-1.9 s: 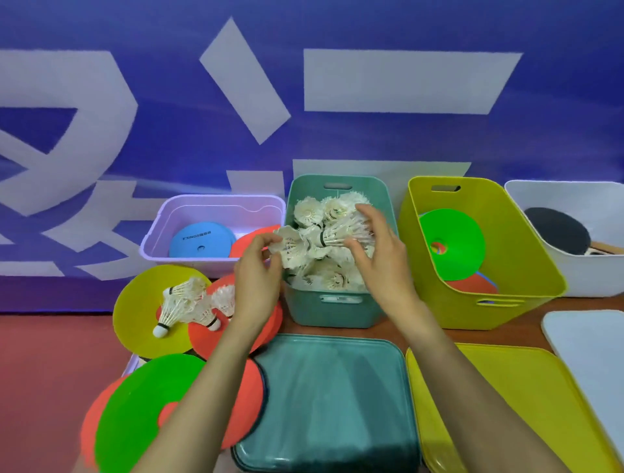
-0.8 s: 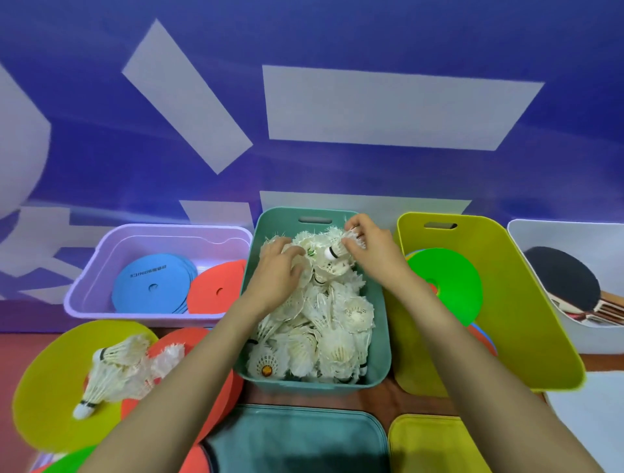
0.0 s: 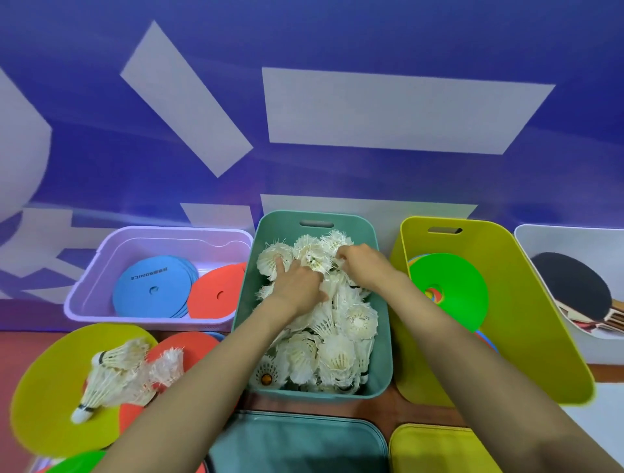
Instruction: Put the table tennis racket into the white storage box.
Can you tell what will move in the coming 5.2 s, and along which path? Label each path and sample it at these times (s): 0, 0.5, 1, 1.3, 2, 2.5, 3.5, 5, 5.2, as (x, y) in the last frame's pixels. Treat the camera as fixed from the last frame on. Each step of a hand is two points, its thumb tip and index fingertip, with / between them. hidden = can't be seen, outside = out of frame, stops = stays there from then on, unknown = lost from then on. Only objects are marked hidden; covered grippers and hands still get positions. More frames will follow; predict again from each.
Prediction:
white shuttlecock: (137, 386) (137, 386) (137, 386) (135, 390) (124, 362) (259, 326) (293, 364) hidden hidden
white shuttlecock: (166, 368) (166, 368) (166, 368) (162, 373) (175, 345) (328, 310) (324, 347) hidden hidden
left hand: (328, 293)/(319, 282) (264, 313)/(261, 291) (119, 379)/(117, 354) (135, 399)/(133, 379) (119, 389)/(124, 381) (255, 350)/(251, 340) (300, 359)/(275, 356) (100, 376)/(83, 342) (109, 378)/(96, 347)
right hand: (350, 261)/(337, 253) (310, 306)/(305, 277) (150, 388)/(141, 351) (170, 377)/(165, 351) (184, 360)/(184, 351) (339, 326)/(342, 313) (324, 356)/(319, 338) (124, 363)/(123, 330) (124, 373)/(131, 338)

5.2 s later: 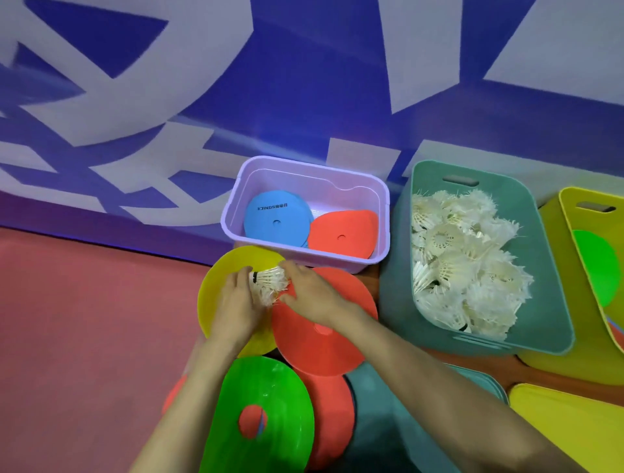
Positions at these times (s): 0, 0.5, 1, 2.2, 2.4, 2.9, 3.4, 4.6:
white shuttlecock: hidden (258, 291) (312, 271) (438, 208) (433, 219) (433, 212) hidden hidden
white shuttlecock: (270, 280) (270, 267) (362, 247) (489, 195) (486, 206) (475, 204) hidden hidden
left hand: (266, 297)/(249, 268) (255, 303)/(245, 262) (323, 288)/(307, 245) (431, 212)/(435, 200) (424, 215)/(437, 201) (447, 221)/(435, 198) (450, 232)/(450, 202) (341, 305)/(338, 279)
right hand: (282, 295)/(282, 264) (284, 273)/(280, 260) (382, 267)/(386, 248) (515, 190)/(500, 183) (521, 188)/(503, 184) (485, 198)/(472, 192) (485, 214)/(470, 206) (424, 319)/(410, 293)

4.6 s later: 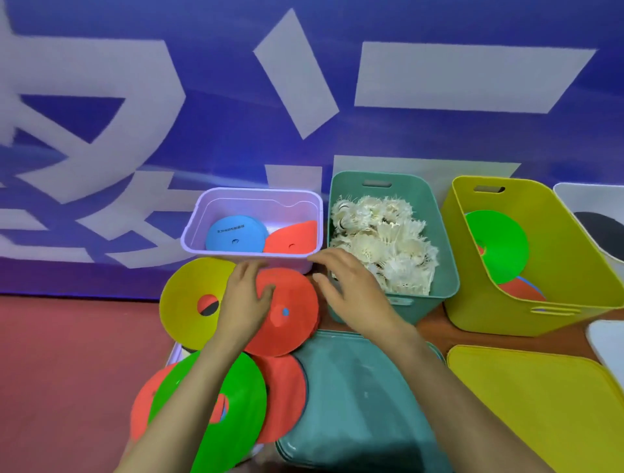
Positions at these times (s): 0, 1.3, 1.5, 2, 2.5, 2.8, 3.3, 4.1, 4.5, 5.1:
red disc cone: (279, 312) (294, 256) (331, 238) (466, 214) (531, 201) (507, 228) (492, 227) (505, 235) stops
orange disc cone: hidden hidden hidden (395, 225) (486, 276) (487, 287) (488, 282) (507, 284) stops
yellow disc cone: (201, 303) (201, 303) (201, 303) (201, 303) (201, 303) (201, 303) (201, 303) (201, 303) (206, 304) (221, 303)
left hand: (270, 286)/(267, 266) (247, 266)/(253, 267) (277, 249)/(276, 253) (403, 215)/(411, 214) (493, 239)/(486, 238) (487, 250)/(479, 252) (495, 251)/(490, 239) (248, 312)/(243, 292) (169, 343)/(152, 319) (178, 333)/(164, 320)
right hand: (316, 274)/(307, 259) (346, 266)/(340, 244) (387, 245)/(398, 214) (542, 229)/(543, 222) (611, 188)/(597, 177) (557, 204)/(543, 197) (521, 225)/(512, 204) (298, 307)/(290, 280) (244, 320)/(253, 292) (255, 298)/(261, 285)

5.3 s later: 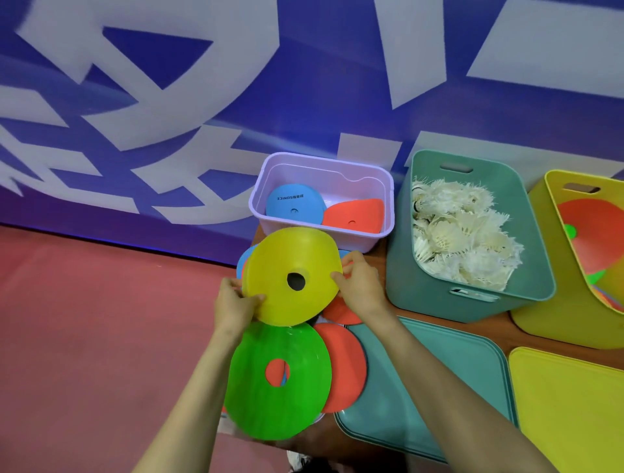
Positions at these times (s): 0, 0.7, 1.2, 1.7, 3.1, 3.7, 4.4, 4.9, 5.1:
yellow disc cone: (295, 276) (483, 216) outside (605, 229) (593, 242) stops
yellow disc cone: (249, 273) (467, 226) outside outside (606, 293) (606, 293) (606, 293) (606, 293) hidden
green disc cone: (278, 376) (278, 376) (278, 376) (278, 376) (278, 376) (279, 374) (349, 290) (508, 260) (593, 239)
orange disc cone: hidden hidden hidden hidden hidden hidden hidden (515, 237) (620, 220)
left hand: (264, 297)/(246, 288) (447, 236)/(451, 237) (600, 252)/(602, 225) (578, 257)/(572, 253) (338, 279)/(335, 262) (250, 332)/(260, 317) (304, 263)/(310, 260) (458, 211)/(451, 226) (520, 204)/(544, 203)
right hand: (335, 274)/(343, 265) (562, 235)/(572, 230) outside outside (416, 273)/(405, 251) (318, 334)/(317, 315) (382, 260)/(381, 253) (563, 227)/(560, 219) outside

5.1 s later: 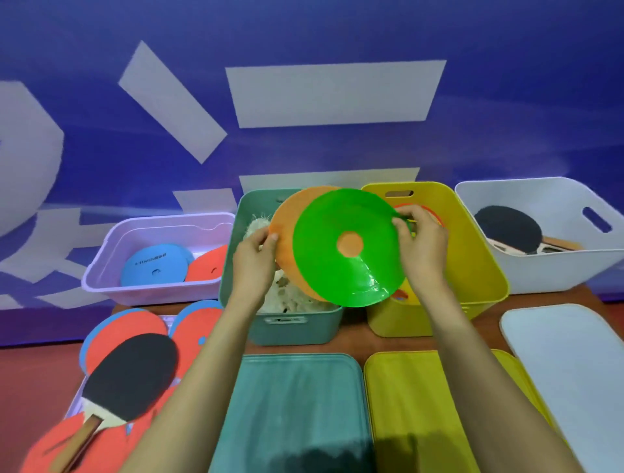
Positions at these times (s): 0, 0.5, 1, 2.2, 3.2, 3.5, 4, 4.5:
green disc cone: (350, 247) (437, 196) (414, 236) stops
orange disc cone: (285, 239) (421, 270) (420, 281) (425, 282) stops
black table tennis racket: (127, 380) (127, 380) (127, 380) (127, 380) (135, 376) (134, 371) (142, 264) (352, 221)
left hand: (277, 232)/(290, 227) (386, 243)/(389, 228) (393, 261)/(395, 256) (199, 309)/(198, 292) (109, 392)/(97, 367) (102, 365)/(94, 374) (114, 292)/(119, 291) (342, 247)/(321, 216)
right hand: (397, 220)/(394, 213) (484, 184)/(479, 180) (430, 216)/(427, 208) (232, 296)/(228, 281) (152, 368)/(179, 348) (157, 355)/(173, 341) (148, 313)/(172, 295) (365, 265)/(400, 227)

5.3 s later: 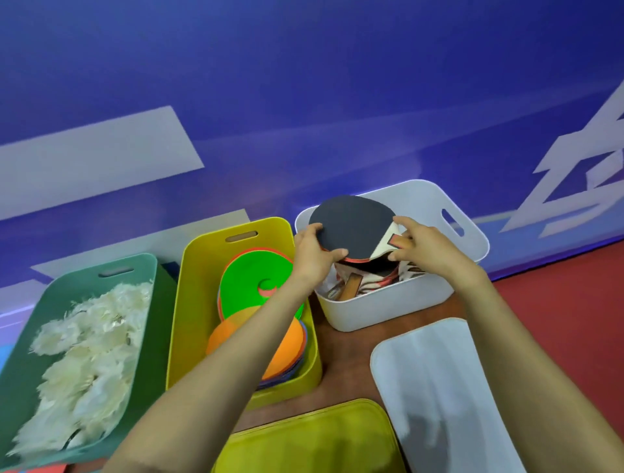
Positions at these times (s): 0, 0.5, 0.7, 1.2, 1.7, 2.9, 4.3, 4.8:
black table tennis racket: (355, 229) (370, 244) (368, 245) (371, 246) (371, 246) hidden hidden hidden
flat red marker disc: outside outside outside outside outside outside (54, 359) (63, 364)
left hand: (350, 252)/(323, 226) (362, 268)/(352, 259) (358, 271)/(353, 266) (231, 320)/(226, 300) outside outside outside outside
right hand: (390, 254)/(393, 218) (411, 256)/(397, 235) (406, 261)/(395, 240) (248, 321)/(237, 289) outside outside (27, 334)/(32, 331) (30, 347)/(36, 328)

